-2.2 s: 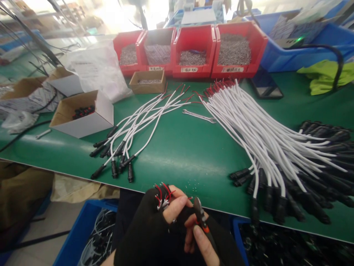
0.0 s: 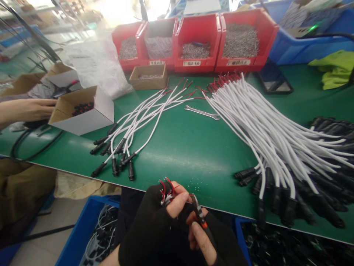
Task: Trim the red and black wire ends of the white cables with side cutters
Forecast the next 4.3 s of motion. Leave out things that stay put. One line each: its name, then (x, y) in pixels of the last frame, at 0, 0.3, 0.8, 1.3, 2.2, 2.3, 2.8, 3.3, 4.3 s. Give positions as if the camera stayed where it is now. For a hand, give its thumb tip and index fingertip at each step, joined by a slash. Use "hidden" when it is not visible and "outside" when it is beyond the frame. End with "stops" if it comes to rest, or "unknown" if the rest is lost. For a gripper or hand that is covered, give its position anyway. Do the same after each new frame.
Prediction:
right hand: (194, 219)/(188, 224) (192, 217)/(185, 216) (193, 217)/(186, 213) unknown

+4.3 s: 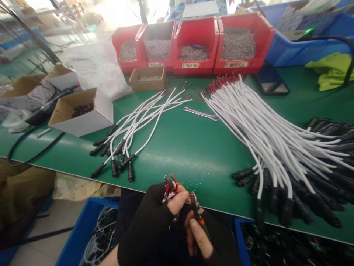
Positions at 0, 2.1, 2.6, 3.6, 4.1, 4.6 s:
side cutters with orange and black handles: (199, 215) (188, 58) (178, 83) (165, 143) (153, 197) (180, 216)
bunch of white cables with red and black wire ends: (169, 197) (68, 222) (75, 218) (96, 224) (107, 227) (150, 235)
white cable with black connector: hidden (132, 146) (138, 167) (119, 156) hidden hidden
left hand: (188, 191)/(186, 209) (82, 205)/(89, 221) (81, 204)/(94, 228) unknown
right hand: (189, 213)/(182, 229) (175, 77)/(175, 83) (176, 108)/(174, 102) (143, 137)/(145, 136) (136, 206)/(137, 195) (164, 222)/(167, 225)

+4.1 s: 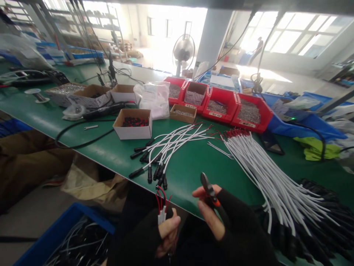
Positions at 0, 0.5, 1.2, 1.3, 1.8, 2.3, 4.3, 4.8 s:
side cutters with orange and black handles: (212, 197) (218, 223) (231, 226) (239, 229) (223, 239) (221, 237) (221, 233) (222, 240)
bunch of white cables with red and black wire ends: (162, 216) (194, 234) (199, 224) (199, 220) (209, 216) (207, 214) (204, 212) (205, 212)
left hand: (180, 216)/(167, 237) (219, 244)/(194, 263) (225, 222)/(213, 247) (225, 216)/(216, 243) (230, 213)/(221, 234) (225, 213)/(222, 241) (218, 209)/(214, 222) (222, 215)/(214, 229)
right hand: (200, 200)/(196, 194) (206, 224)/(206, 229) (217, 225)/(212, 232) (224, 228)/(217, 226) (223, 238)/(201, 236) (223, 239)/(202, 231) (224, 232)/(200, 219) (220, 237)/(206, 242)

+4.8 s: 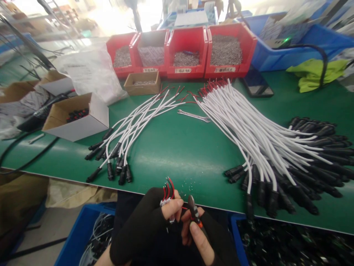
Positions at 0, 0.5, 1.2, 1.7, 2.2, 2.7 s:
side cutters with orange and black handles: (196, 216) (191, 218) (191, 216) (191, 216) (190, 216) (191, 210)
left hand: (185, 198)/(179, 215) (181, 202)/(173, 220) (181, 201)/(174, 218) (182, 202)/(173, 219) (183, 201)/(173, 218) (179, 195)/(178, 208)
right hand: (191, 216)/(182, 221) (186, 219)/(179, 226) (187, 222)/(181, 229) (186, 224)/(181, 228) (186, 225)/(179, 229) (184, 214)/(176, 207)

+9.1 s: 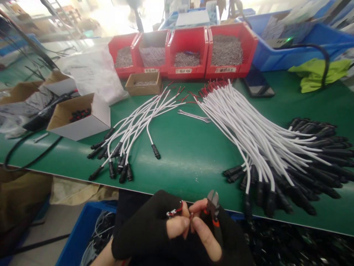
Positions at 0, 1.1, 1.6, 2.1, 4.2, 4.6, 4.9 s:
side cutters with orange and black handles: (215, 214) (197, 216) (197, 216) (198, 215) hidden (197, 215) (196, 214)
bunch of white cables with red and black wire ends: (173, 214) (166, 194) (167, 192) (167, 192) (168, 193) (168, 192) (165, 191)
left hand: (191, 224)/(180, 236) (189, 198)/(188, 210) (187, 197)/(186, 207) (188, 197)/(188, 207) (188, 197)/(187, 207) (188, 196)/(186, 206) (186, 193)/(184, 200)
right hand: (193, 214)/(192, 211) (187, 218)/(180, 197) (189, 218)/(183, 204) (189, 218)/(184, 222) unknown

